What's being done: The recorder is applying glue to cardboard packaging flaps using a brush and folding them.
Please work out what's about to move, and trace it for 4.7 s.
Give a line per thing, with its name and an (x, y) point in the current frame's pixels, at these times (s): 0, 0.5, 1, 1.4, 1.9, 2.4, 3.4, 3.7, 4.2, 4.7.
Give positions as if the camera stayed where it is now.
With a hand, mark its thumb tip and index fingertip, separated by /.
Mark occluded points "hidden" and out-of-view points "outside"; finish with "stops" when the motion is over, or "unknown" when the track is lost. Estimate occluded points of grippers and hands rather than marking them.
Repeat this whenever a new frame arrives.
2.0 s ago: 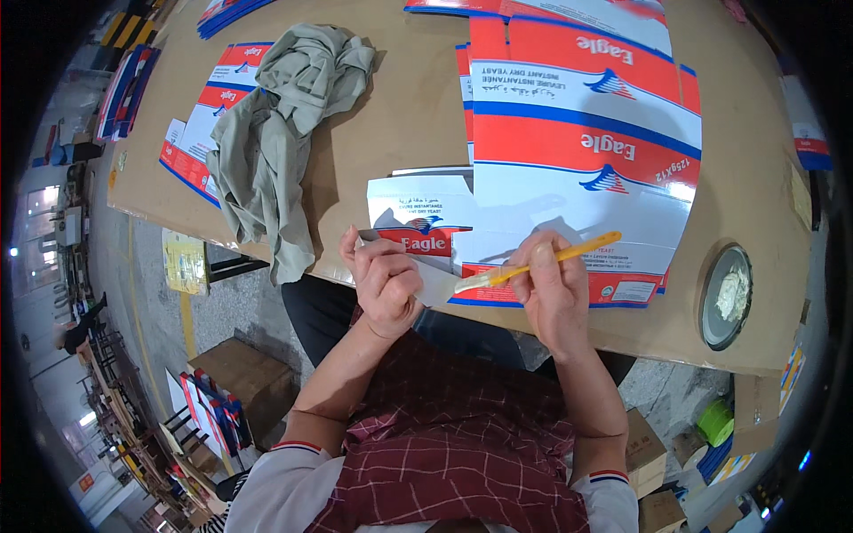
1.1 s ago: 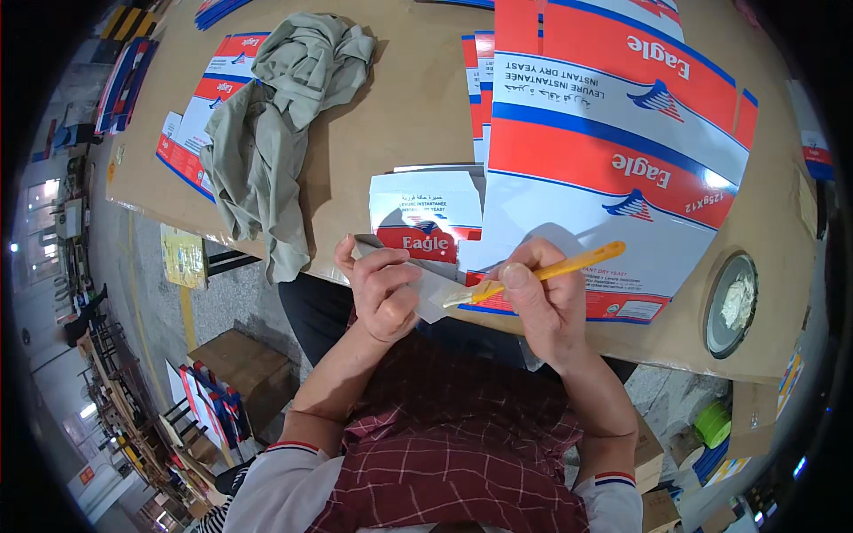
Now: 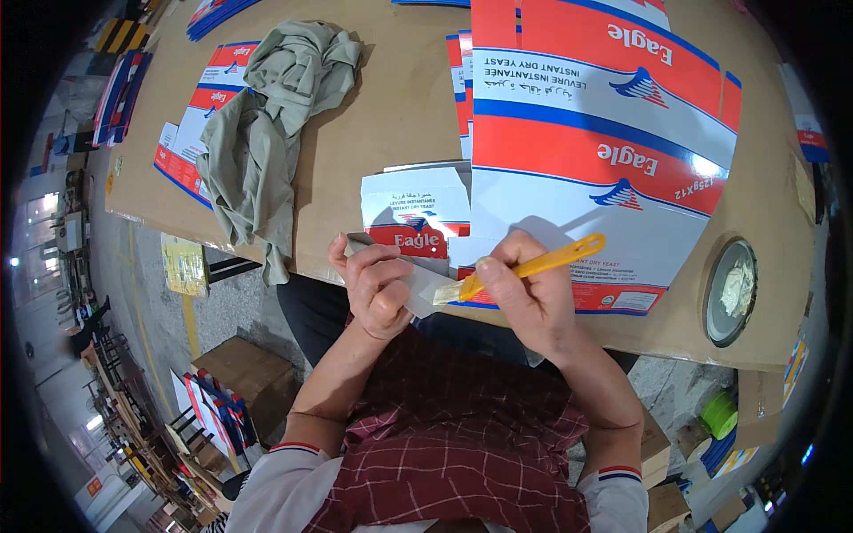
yellow glue brush: (520, 269) (531, 260) (551, 258) (538, 287) (514, 285) (574, 258) (564, 238) (573, 253) (602, 289) (675, 434)
flat red, white and blue Eagle carton: (593, 173) (579, 171) (577, 173) (576, 181) (574, 180) (561, 154) (520, 180) (520, 200) (498, 226) (402, 233)
left hand: (416, 275)/(401, 294) (426, 279)/(393, 292) (424, 284)/(381, 292) (418, 279)/(375, 285) (419, 279)/(372, 284) (397, 256)/(376, 261) (399, 301)/(429, 315) (451, 324)/(483, 350) (482, 393)/(501, 358) (494, 400)/(494, 356)
right hand: (481, 265)/(494, 281) (498, 253)/(506, 269) (531, 248)/(518, 270) (517, 282)/(506, 286) (493, 283)/(487, 290) (608, 244)/(578, 249) (521, 242)/(557, 240) (522, 255)/(569, 250) (535, 278)/(591, 274) (658, 454)/(685, 427)

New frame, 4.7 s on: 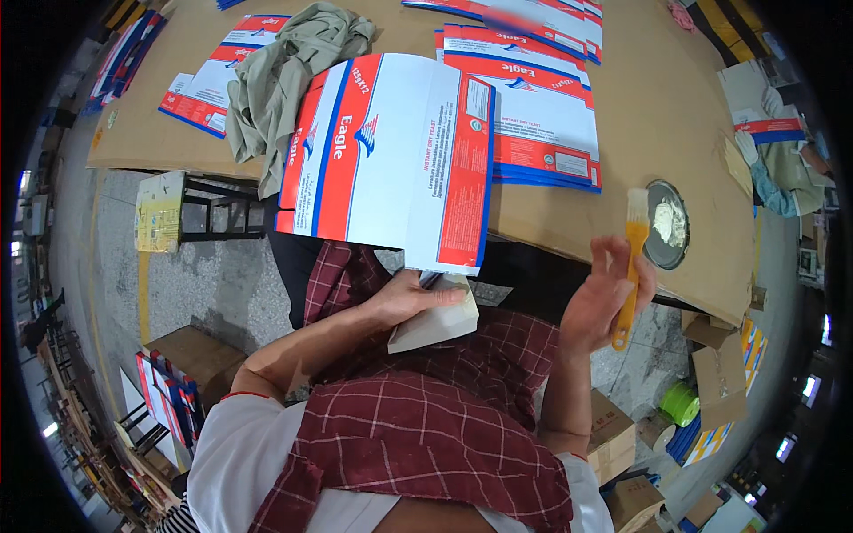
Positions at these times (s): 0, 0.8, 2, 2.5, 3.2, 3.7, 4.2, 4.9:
yellow glue brush: (632, 269) (532, 223) (530, 283) (547, 293) (551, 316) (544, 307) (558, 317) (533, 198)
flat red, white and blue Eagle carton: (386, 157) (397, 171) (277, 210) (271, 201) (247, 213) (248, 211) (263, 220) (259, 248)
left hand: (462, 300)/(457, 276) (469, 312)/(477, 289) (473, 207)/(479, 191) (421, 178)/(462, 155) (459, 224)/(486, 199) (455, 187)/(469, 175) (489, 225)/(482, 182) (469, 250)/(438, 222)
right hand: (624, 291)/(638, 263) (494, 231)/(528, 210) (481, 279)/(533, 269) (492, 273)/(544, 287) (496, 303)/(551, 312) (491, 295)/(546, 300) (507, 306)/(561, 306) (520, 191)/(522, 199)

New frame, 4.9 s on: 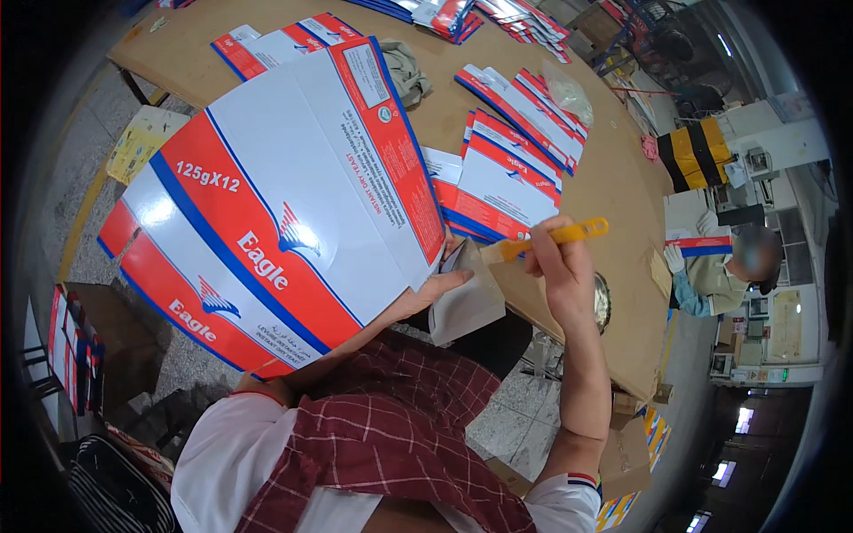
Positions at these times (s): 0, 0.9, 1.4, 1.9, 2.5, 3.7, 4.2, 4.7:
yellow glue brush: (544, 240) (504, 218) (506, 222) (494, 226) (545, 242) (512, 250) (514, 257) (519, 267)
flat red, white and blue Eagle carton: (287, 213) (274, 225) (266, 223) (259, 222) (248, 213) (248, 212) (256, 211) (260, 201)
left hand: (469, 275)/(453, 247) (458, 268)/(440, 236) unknown
right hand: (539, 233)/(535, 240) (493, 209)/(497, 220) (492, 216)/(493, 218) (487, 228)/(493, 242) (544, 238)/(529, 245) (504, 248)/(507, 250) (504, 259)/(511, 260) (522, 263)/(519, 267)

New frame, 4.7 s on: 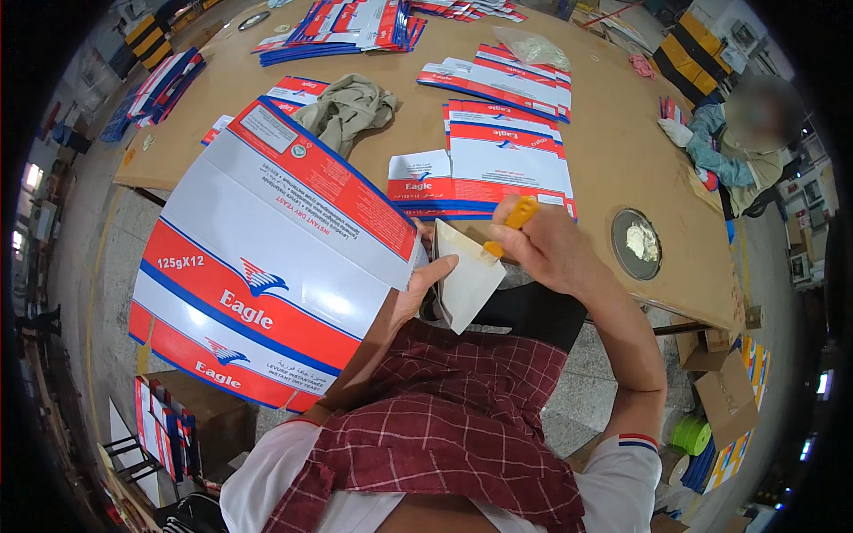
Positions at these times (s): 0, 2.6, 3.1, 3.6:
yellow glue brush: (508, 229) (493, 218) (481, 223) (505, 230)
right hand: (504, 224)/(512, 229) (475, 213)/(483, 220) (468, 223)/(480, 227) (493, 222)/(498, 228)

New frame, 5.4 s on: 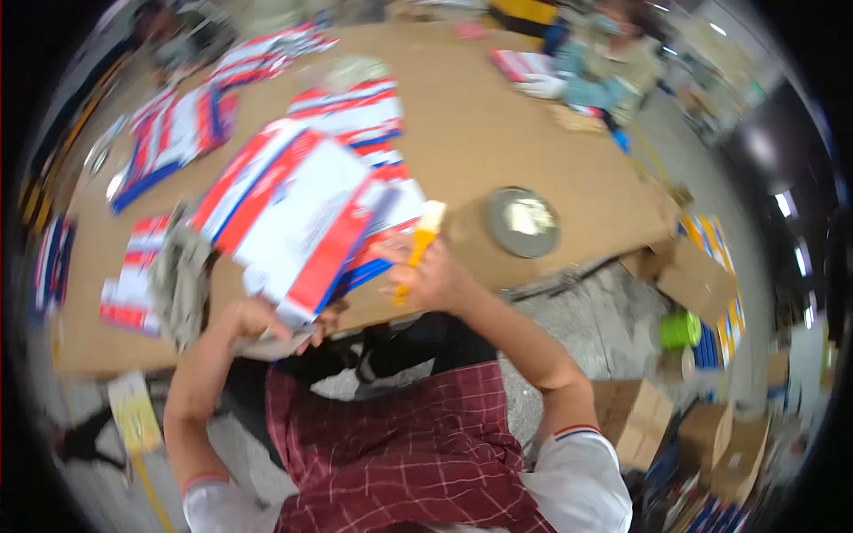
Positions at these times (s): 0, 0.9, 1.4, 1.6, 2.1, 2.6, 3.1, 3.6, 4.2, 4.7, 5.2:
yellow glue brush: (418, 251) (376, 261) (360, 273) (366, 270) (352, 292) (344, 291) (349, 291) (360, 290) (357, 288) (398, 280) (450, 260)
flat red, white and blue Eagle carton: (291, 213) (329, 230) (328, 237) (331, 233) (333, 237) (335, 235) (340, 239) (350, 235) (351, 228) (346, 225) (347, 221)
left hand: (285, 342)/(323, 326) (251, 242)/(268, 249) (294, 352)/(267, 295) (281, 336)/(256, 288) (261, 316)/(258, 281) (252, 307)/(256, 275) (278, 323)/(278, 285) (289, 319)/(292, 284) (292, 314)/(293, 281) (312, 317)/(302, 275) (310, 318)/(293, 277)
right hand: (388, 288)/(403, 278) (378, 282)/(373, 279) (364, 293)/(362, 291) (363, 297)/(365, 292) (354, 310)/(355, 310) (347, 313)/(341, 308) (356, 312)/(346, 309) (369, 309)/(370, 307) (369, 307)/(362, 303) (390, 307)/(386, 297) (416, 276)/(430, 267)

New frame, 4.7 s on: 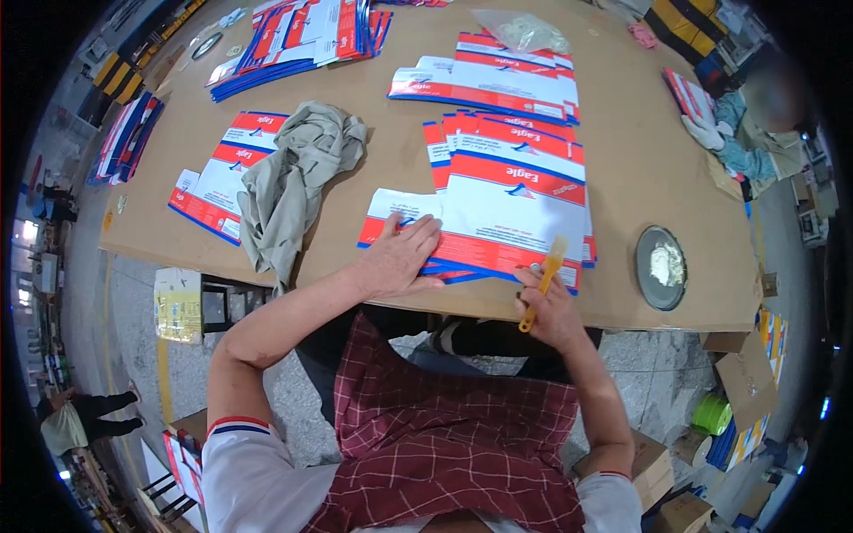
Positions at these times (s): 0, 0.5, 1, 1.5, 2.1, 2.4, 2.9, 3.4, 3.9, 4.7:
yellow glue brush: (542, 282) (595, 284) (554, 248) (559, 258) (549, 278) (538, 262) (548, 244) hidden hidden hidden
flat red, white and blue Eagle carton: (513, 203) (515, 199) (516, 193) (511, 192) (513, 197) (516, 179) (488, 174) (487, 182) (494, 166) (504, 164)
stack of flat Eagle cartons: (443, 149) (443, 149) (443, 149) (513, 170) (512, 204) (513, 187) (485, 182) (489, 188) (497, 170) (506, 166)
small batch of flat Eagle cartons: (504, 83) (504, 83) (504, 83) (503, 82) (399, 143) stops
left hand: (438, 283)/(444, 235) (434, 283)/(434, 234) (425, 232)/(419, 208) (406, 107)/(421, 89) (407, 303)/(421, 274) (413, 249)/(416, 220) (431, 227)/(425, 198) (434, 212)/(435, 205) (432, 210)/(430, 201) (438, 204)/(434, 190)
right hand: (521, 304)/(525, 295) (556, 283)/(574, 282) (531, 257)/(537, 254) (525, 260)/(539, 261) (512, 282)/(525, 284) (504, 270)/(516, 271) (521, 254)/(534, 247) (496, 244)/(519, 231) (573, 262)/(585, 235) (570, 303)/(580, 268)

